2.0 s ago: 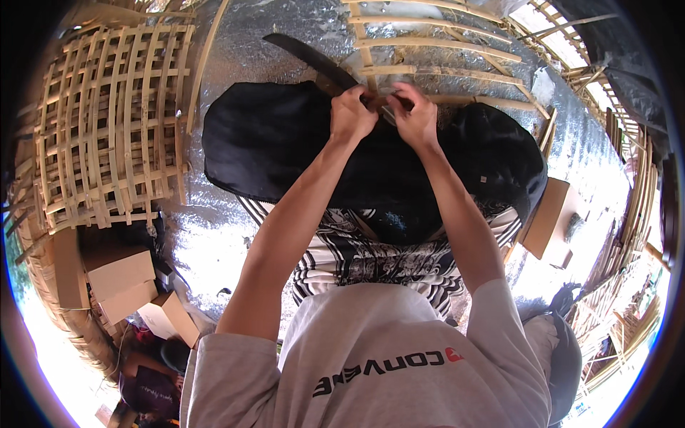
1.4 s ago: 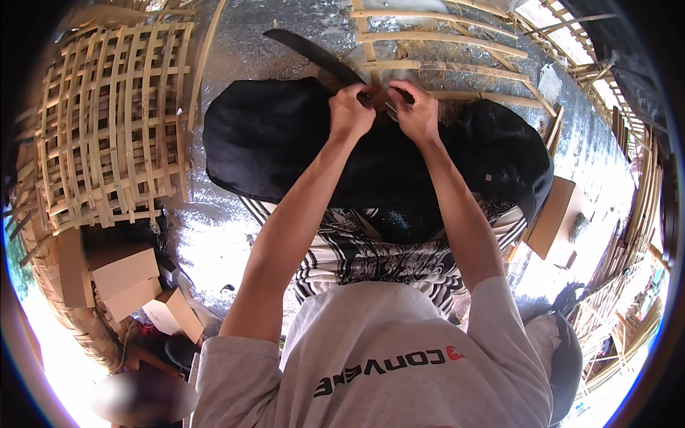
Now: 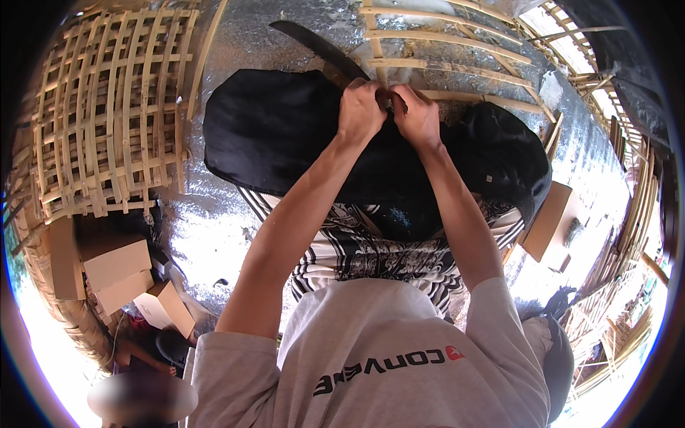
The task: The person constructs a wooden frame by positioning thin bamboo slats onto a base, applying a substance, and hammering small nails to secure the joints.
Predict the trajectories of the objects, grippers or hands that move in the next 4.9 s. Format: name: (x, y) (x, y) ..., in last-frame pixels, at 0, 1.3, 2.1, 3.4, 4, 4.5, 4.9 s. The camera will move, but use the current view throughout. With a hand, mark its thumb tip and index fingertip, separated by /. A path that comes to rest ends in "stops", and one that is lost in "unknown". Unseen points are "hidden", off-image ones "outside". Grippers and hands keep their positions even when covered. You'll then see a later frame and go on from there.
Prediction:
claw hammer with wooden handle: hidden (508, 253) (508, 223) (415, 118) (441, 137) (428, 126) (426, 123)
right hand: (396, 95)/(393, 90) (507, 244)/(512, 249) (513, 209)/(503, 206) (414, 111)/(419, 102) (435, 117)/(438, 115) (416, 113)/(425, 113) (416, 116)/(425, 116)

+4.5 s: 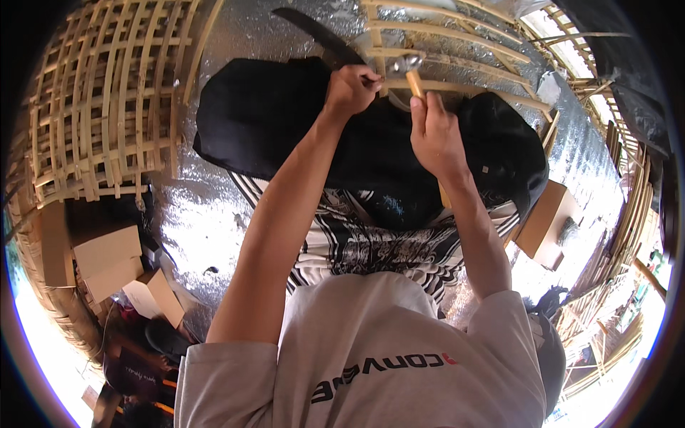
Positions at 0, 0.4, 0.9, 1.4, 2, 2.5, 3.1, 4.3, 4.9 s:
claw hammer with wooden handle: (425, 116) (423, 113) (432, 107) (434, 132) (427, 142) (430, 138) (433, 118) (427, 106) (428, 104)
left hand: (380, 84)/(377, 79) (381, 85)/(378, 80) (381, 85)/(377, 80) (381, 85)/(379, 79) (380, 88)/(381, 81) (392, 98)/(380, 86) (371, 81)/(372, 68) (377, 83)/(374, 76) (377, 83)/(381, 72)
right hand: (414, 102)/(423, 102) (413, 104)/(423, 106) (411, 101)/(424, 101) (426, 109)/(433, 120) (421, 123)/(422, 133) (423, 118)/(426, 128) (414, 94)/(431, 97) (405, 87)/(428, 84) (408, 88)/(430, 83)

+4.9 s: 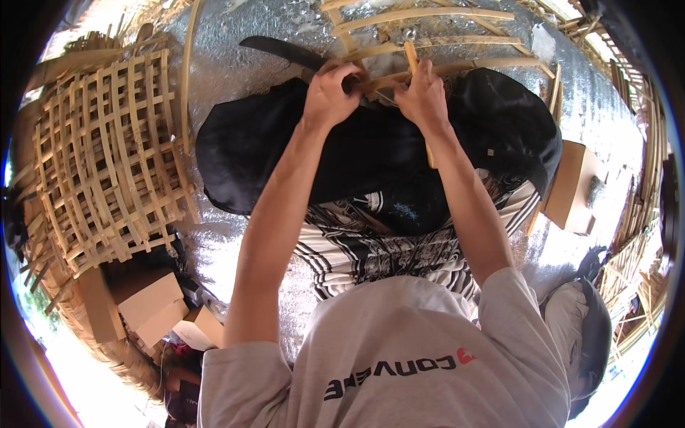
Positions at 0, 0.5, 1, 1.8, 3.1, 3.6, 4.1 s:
claw hammer with wooden handle: (421, 94) (420, 92) (425, 131) (416, 123) (463, 73) (445, 82) (427, 123)
thin bamboo slat: (454, 66) (458, 66) (452, 67) (453, 67) (439, 68) (450, 67) (451, 68)
left hand: (363, 86)/(364, 74) (362, 94)/(385, 81) (366, 93)/(383, 79) (367, 92)/(378, 78) (361, 102)/(381, 81) (360, 99)/(374, 82) (369, 94)/(364, 85)
right hand: (396, 83)/(417, 71) (398, 85)/(418, 71) (414, 118)/(425, 118) (406, 107)/(420, 106) (436, 83)/(440, 75) (432, 85)/(440, 84) (412, 106)/(424, 114)

